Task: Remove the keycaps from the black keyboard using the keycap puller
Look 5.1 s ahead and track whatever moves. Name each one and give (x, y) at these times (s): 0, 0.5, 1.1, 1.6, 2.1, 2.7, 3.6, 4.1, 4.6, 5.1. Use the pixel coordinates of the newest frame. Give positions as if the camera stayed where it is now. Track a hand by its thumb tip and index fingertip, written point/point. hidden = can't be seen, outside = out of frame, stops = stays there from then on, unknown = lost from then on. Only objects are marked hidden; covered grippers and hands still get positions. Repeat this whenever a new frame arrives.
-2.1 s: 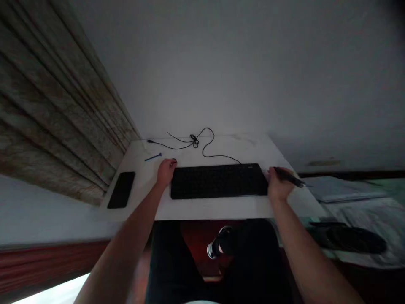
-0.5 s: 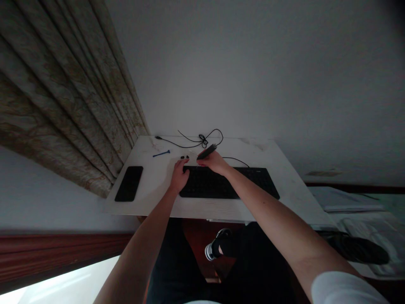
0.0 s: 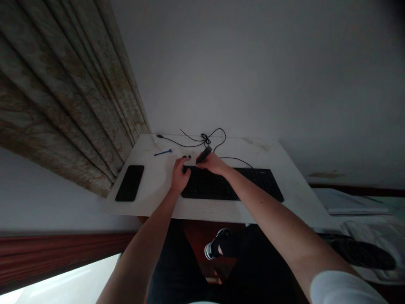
left hand: (188, 170)/(190, 160) (194, 171)/(194, 168) (193, 171)/(194, 165) (195, 170)/(195, 170) (194, 170)/(196, 169) (195, 170)/(196, 170) (192, 171)/(196, 169) (195, 170)/(196, 170) (193, 170)/(195, 169) (190, 165)/(191, 165)

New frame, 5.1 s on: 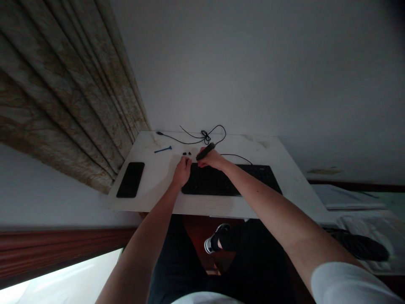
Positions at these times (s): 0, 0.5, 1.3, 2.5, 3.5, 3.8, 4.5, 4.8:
black-handled keycap puller: (205, 152) (206, 153) (207, 154) (200, 153) (200, 152) (200, 152) (200, 152) (197, 144)
left hand: (190, 161)/(191, 162) (193, 167)/(196, 167) stops

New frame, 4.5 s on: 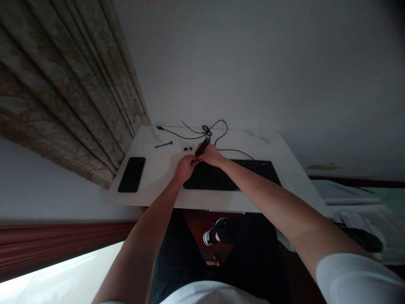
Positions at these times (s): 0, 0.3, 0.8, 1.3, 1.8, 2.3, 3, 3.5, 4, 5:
black-handled keycap puller: (202, 147) (199, 139) (223, 144) (211, 146) (206, 149) (205, 147) (271, 147) (303, 169) (302, 168) (283, 150)
small black keycap: hidden hidden hidden hidden hidden hidden (186, 157) (186, 154) (190, 150) (194, 152)
left hand: (198, 163)/(199, 162) (197, 162)/(199, 162) (198, 162)/(200, 162) (195, 161)/(199, 161) (194, 163)/(194, 153) (197, 163)/(198, 161) (190, 156)/(190, 152) (191, 155)/(191, 153) (191, 153)/(190, 149) (197, 161)/(201, 160)
right hand: (198, 159)/(197, 156) (199, 151)/(196, 149) (211, 156)/(213, 150) (201, 158)/(202, 154) (200, 160)/(198, 156) (198, 157)/(198, 154) (251, 152)/(257, 148) (281, 164)/(287, 165) (281, 165)/(284, 165) (261, 153)/(268, 152)

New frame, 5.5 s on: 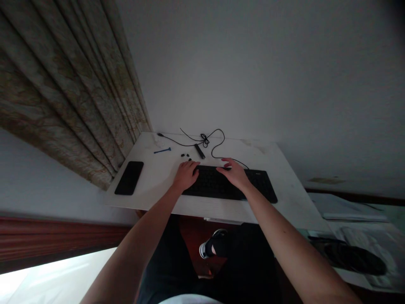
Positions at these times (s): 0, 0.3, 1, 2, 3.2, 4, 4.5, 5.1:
black-handled keycap puller: (199, 151) (199, 151) (202, 161) (216, 168) (215, 156) (205, 153) (210, 154) (204, 154)
right hand: (218, 168)/(222, 162) (201, 154)/(206, 152) (206, 162)/(206, 162) (222, 163)/(220, 167) (203, 161)/(205, 159) (197, 163)/(199, 158) (198, 161)/(203, 160) (197, 164)/(196, 165)

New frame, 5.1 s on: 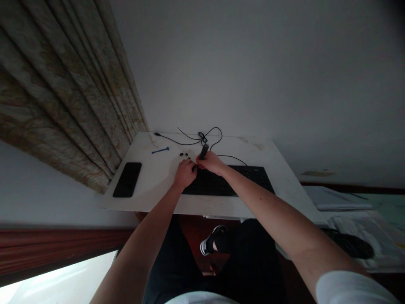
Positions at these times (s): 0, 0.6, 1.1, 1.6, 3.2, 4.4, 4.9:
black-handled keycap puller: (203, 152) (202, 152) (203, 138) (296, 168) (296, 170) (204, 152) (208, 154)
small black keycap: hidden hidden (195, 165) (191, 161) (188, 155) stops
right hand: (196, 163)/(196, 163) (196, 163)/(195, 164) (195, 150)/(196, 150) (276, 162)/(278, 165) (277, 164)/(280, 167) (199, 162)/(199, 163) (200, 163)/(200, 164)

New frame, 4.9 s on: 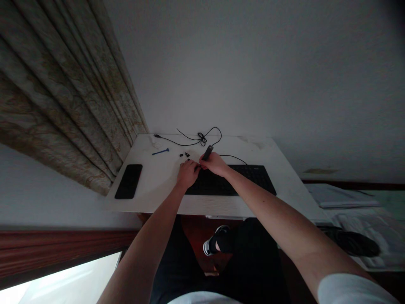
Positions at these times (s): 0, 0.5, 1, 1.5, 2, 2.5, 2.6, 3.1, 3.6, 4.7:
black-handled keycap puller: (207, 154) (207, 146) (257, 148) (289, 170) (288, 169) (289, 170) (291, 169) (225, 153) (213, 153) (211, 153)
small black keycap: hidden hidden (194, 164) (188, 158) (189, 155) (190, 156) stops
left hand: (199, 169)/(199, 169) (199, 168)/(198, 168) (195, 165)/(197, 165) (187, 158)/(188, 157) (188, 154)/(188, 155) (199, 166)/(202, 166) (199, 167)/(202, 166) (200, 169)/(202, 160) (206, 171)/(204, 166) (203, 168)/(202, 169)
right hand: (199, 164)/(200, 164) (198, 156)/(197, 158) (241, 150)/(242, 151) (273, 165)/(270, 168) (273, 165)/(270, 169) (273, 164)/(272, 168) (275, 163)/(275, 167) (212, 159)/(212, 162) (205, 162)/(207, 167) (203, 162)/(203, 165)

